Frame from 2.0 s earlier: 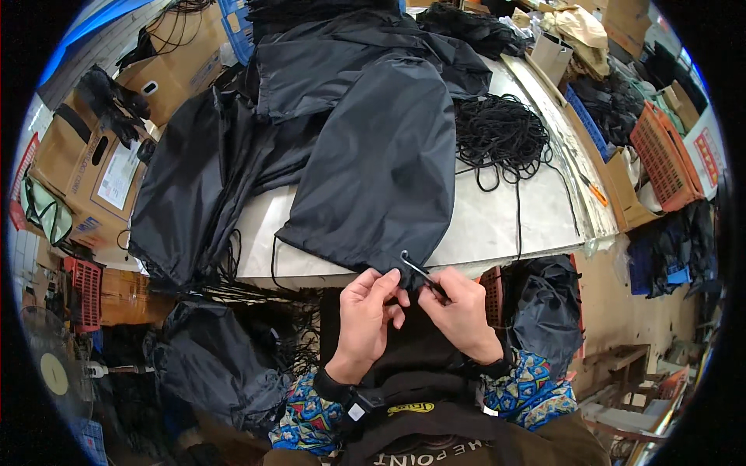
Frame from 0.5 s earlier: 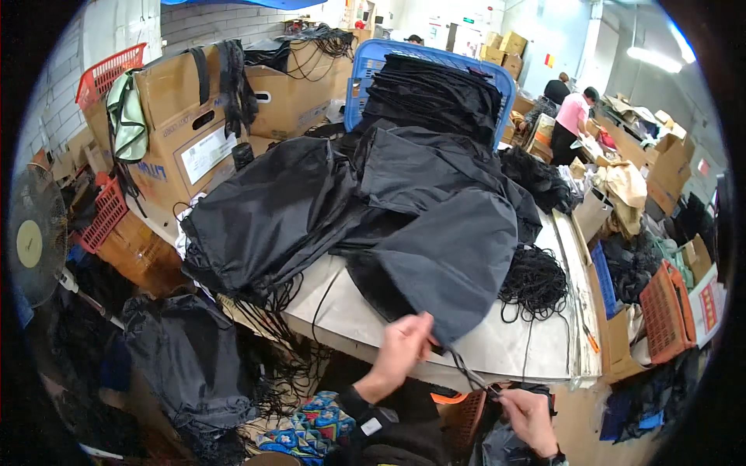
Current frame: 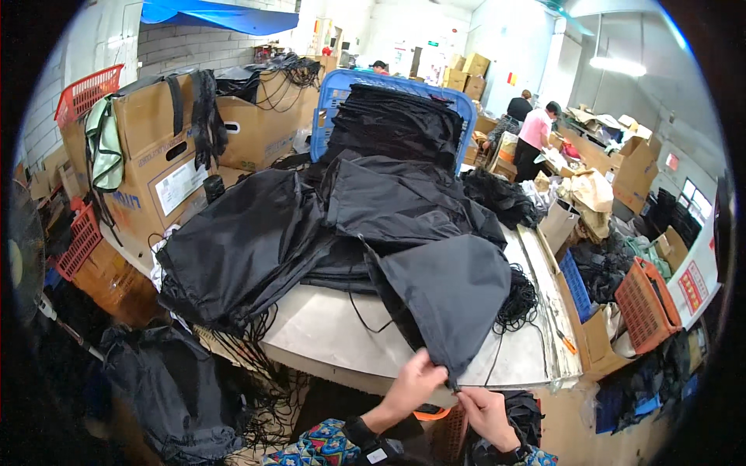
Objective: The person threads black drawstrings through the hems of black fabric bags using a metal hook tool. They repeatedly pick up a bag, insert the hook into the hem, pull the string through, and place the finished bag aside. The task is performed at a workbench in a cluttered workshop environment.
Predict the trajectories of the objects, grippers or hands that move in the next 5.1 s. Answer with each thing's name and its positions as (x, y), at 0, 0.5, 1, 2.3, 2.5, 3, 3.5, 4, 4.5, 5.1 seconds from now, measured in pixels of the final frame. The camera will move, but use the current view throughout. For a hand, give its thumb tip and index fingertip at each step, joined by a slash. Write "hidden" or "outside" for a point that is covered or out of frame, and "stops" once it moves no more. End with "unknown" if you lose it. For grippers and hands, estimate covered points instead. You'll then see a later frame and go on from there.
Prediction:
black fabric bag: (443, 297) (465, 269) (495, 327) (426, 321) (424, 317) (425, 317) (428, 312) (417, 315) (453, 331) (460, 350)
metal hook tool: (414, 326) (488, 342) (568, 361) (436, 345) (434, 343) (433, 399) (423, 396) (426, 408) (413, 376) (430, 257)
black drawstring: (364, 317) (382, 335) (499, 327) (431, 401) (431, 400) (425, 396) (420, 394) (421, 404) (428, 338) (432, 252)
left hand: (446, 367)/(450, 358) (435, 364)/(437, 356) (426, 384)/(440, 373) (402, 400)/(402, 404) (424, 400)/(421, 406) (411, 381)/(408, 387) (409, 379)/(404, 383) (382, 358)/(383, 369) (432, 400)/(428, 409) (405, 388)/(405, 381)
right hand: (462, 394)/(461, 394) (525, 334)/(530, 308) (580, 364)/(575, 356) (438, 355)/(436, 365) (435, 354)/(432, 360) (445, 409)/(444, 399) (427, 407)/(429, 393) (440, 422)/(438, 409) (444, 413)/(440, 415) (470, 310)/(491, 268)

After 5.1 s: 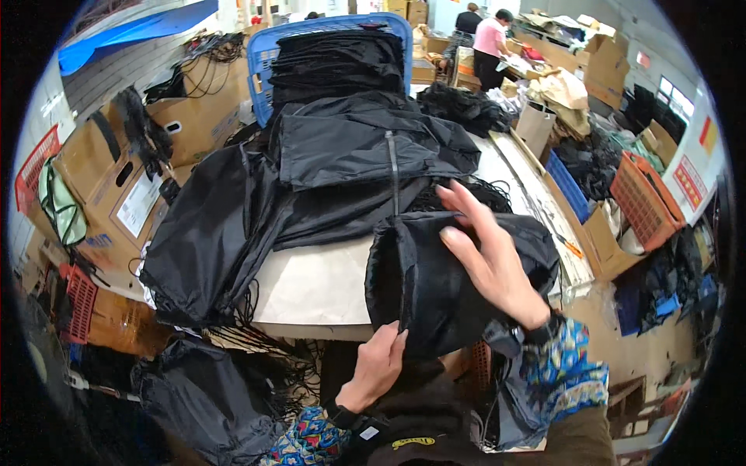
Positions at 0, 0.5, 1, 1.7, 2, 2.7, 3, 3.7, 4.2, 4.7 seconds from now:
black fabric bag: (455, 280) (375, 345) (358, 291) (219, 219) (222, 226) (209, 248) stops
metal hook tool: (395, 186) (567, 199) (545, 228) (520, 259) (512, 268) (462, 313) (454, 305) (428, 274) (454, 359) (473, 395)
black drawstring: (395, 181) (544, 211) hidden hidden hidden hidden hidden hidden hidden hidden
black drawstring: hidden hidden hidden hidden hidden (440, 287) (441, 290) (405, 252) (410, 293) (417, 316)
left hand: (405, 333)/(403, 326) (306, 331)/(279, 311) (262, 216)/(266, 232) (235, 220)/(216, 204) (237, 209)/(228, 192) (373, 262)/(376, 250) (423, 310)/(420, 304) (396, 304)/(396, 293) (404, 321)/(427, 328) (330, 310)/(346, 302)
right hand: (445, 236)/(458, 183) (624, 170)/(613, 157) (613, 242)/(615, 224) (536, 270)/(531, 260) (516, 277)/(513, 267) (469, 318)/(474, 314) (480, 295)/(467, 273) (422, 304)/(410, 294) (436, 353)/(430, 347) (472, 395)/(467, 394)

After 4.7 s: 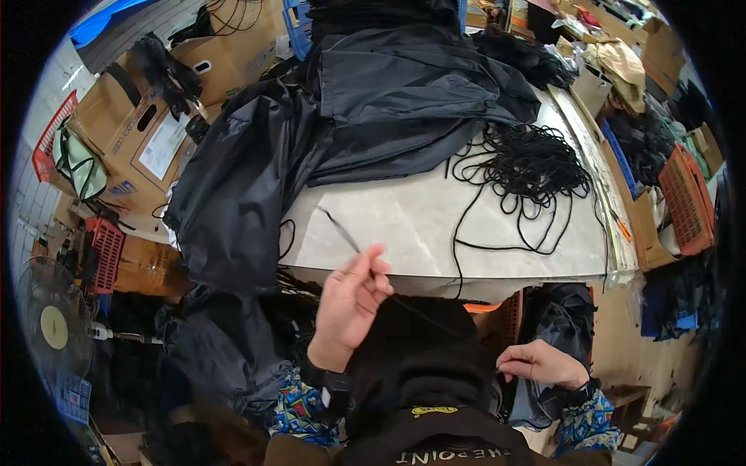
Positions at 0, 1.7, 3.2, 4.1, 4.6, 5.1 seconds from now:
black fabric bag: (235, 192) (230, 206) (243, 181) stops
metal hook tool: (501, 368) (452, 309) (455, 291) (430, 305) (532, 352) (636, 294)
black drawstring: (458, 274) (455, 257) (452, 248) (443, 261) (522, 325) (474, 319)
left hand: (362, 258)/(381, 250) (285, 232)/(284, 232) (296, 192)/(302, 193) (409, 304)/(417, 293) (499, 296)/(501, 300) (420, 194)/(418, 187)
right hand: (501, 369)/(495, 366) (465, 323)/(458, 320) (462, 305)/(456, 302) (447, 320)/(443, 310) (527, 353)/(527, 343) (659, 290)/(655, 283)

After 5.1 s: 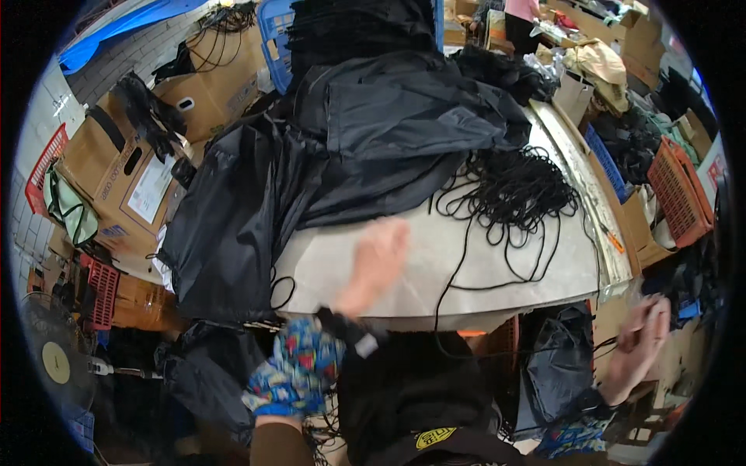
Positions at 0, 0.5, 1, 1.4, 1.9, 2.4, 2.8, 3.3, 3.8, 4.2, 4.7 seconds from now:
black fabric bag: (422, 114) (432, 161) (429, 228) (441, 230) (449, 236) (444, 237) (452, 242) (475, 236) (520, 229) (473, 225) (461, 226)
metal hook tool: (629, 315) (541, 304) (446, 294) (440, 309) (461, 342) (444, 336) (483, 342) (423, 284) (602, 213) (616, 323) (536, 295)
black drawstring: (466, 353) (492, 284) (492, 289) (495, 303) (495, 306) (494, 303) (533, 264) (569, 240) (626, 193) (590, 316) (485, 304)
left hand: (406, 234)/(403, 226) (404, 232)/(411, 222) (387, 324)/(391, 327) (426, 325)/(427, 334) (426, 315)/(432, 321) (426, 316)/(430, 323) (455, 316)/(455, 327) (471, 333)/(464, 350) (472, 316)/(476, 303) (384, 273)/(392, 253) (366, 293)/(369, 263)
right hand: (653, 308)/(649, 301) (547, 316)/(542, 312) (456, 307)/(454, 293) (445, 328)/(447, 311) (463, 352)/(465, 341) (453, 356)/(450, 334) (491, 355)/(490, 341) (483, 344)/(479, 343) (606, 250)/(614, 193) (703, 333)/(703, 323) (523, 301)/(522, 291)

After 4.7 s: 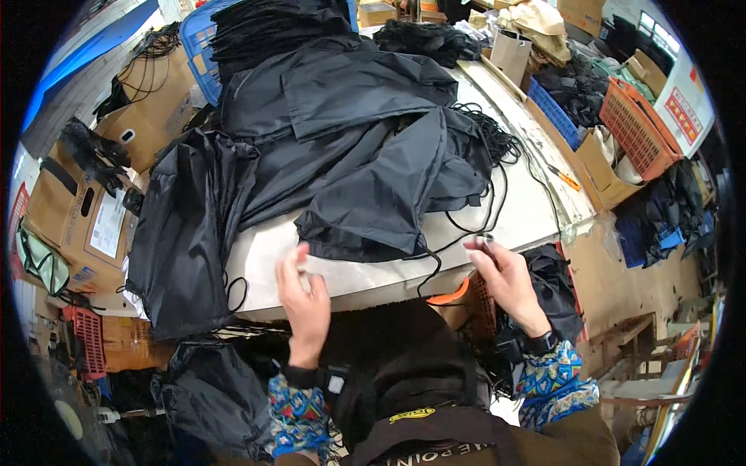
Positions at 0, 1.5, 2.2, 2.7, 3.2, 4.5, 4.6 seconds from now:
black fabric bag: (390, 192) (374, 211) (368, 211) (369, 207) (369, 214) (399, 223) (392, 217)
metal hook tool: (486, 247) (404, 306) (415, 314) (400, 296) (399, 301) (388, 298) (395, 295)
black drawstring: (434, 266) (412, 308) (418, 316) (403, 298) (452, 241) (389, 299) (394, 295)
left hand: (312, 277)/(307, 247) (379, 291)/(381, 299) (371, 285)/(378, 290) (365, 286)/(375, 287) (379, 292)/(383, 294) (363, 272)/(368, 284) (361, 266)/(370, 270)
right hand: (473, 255)/(471, 245) (399, 309)/(401, 262) (411, 319)/(400, 300) (399, 303)/(397, 296) (396, 305)/(395, 300) (411, 311)/(411, 315) (421, 307)/(419, 308)

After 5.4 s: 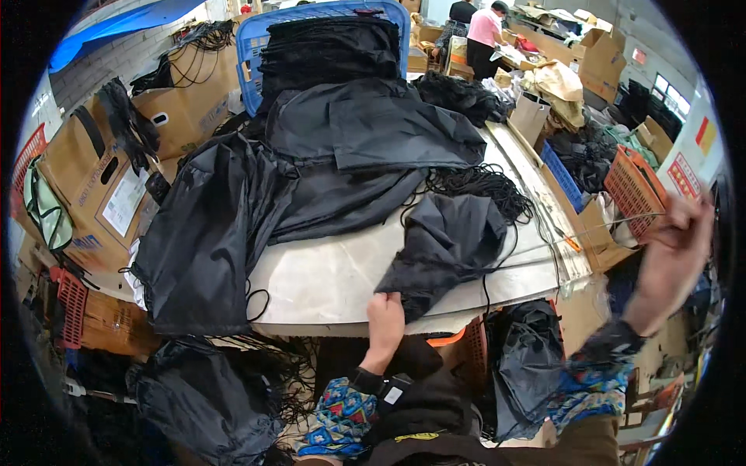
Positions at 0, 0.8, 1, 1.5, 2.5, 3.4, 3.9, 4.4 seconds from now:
black fabric bag: (445, 247) (402, 251) (402, 251) (402, 251) (312, 238) (387, 245) stops
metal hook tool: (606, 226) (511, 288) (502, 286) (494, 288) (485, 339) (529, 217) (463, 309) (465, 341)
black drawstring: (559, 242) (457, 313) (464, 309) (318, 305) (274, 284) stops
black drawstring: hidden hidden hidden hidden (382, 245) (499, 251) (481, 288) (473, 299)
left hand: (391, 285)/(398, 289) (456, 326)/(441, 279) (406, 347)/(450, 337) (332, 374)/(327, 369) (208, 274)/(215, 274) (493, 302)/(481, 296) (406, 335)/(418, 332) (386, 334)/(398, 330)
right hand: (704, 212)/(691, 187) (522, 306)/(517, 284) (515, 301)/(509, 282) (496, 296)/(501, 265) (413, 247)/(408, 235) (507, 224)/(498, 221) (471, 331)/(469, 341) (458, 354)/(443, 350)

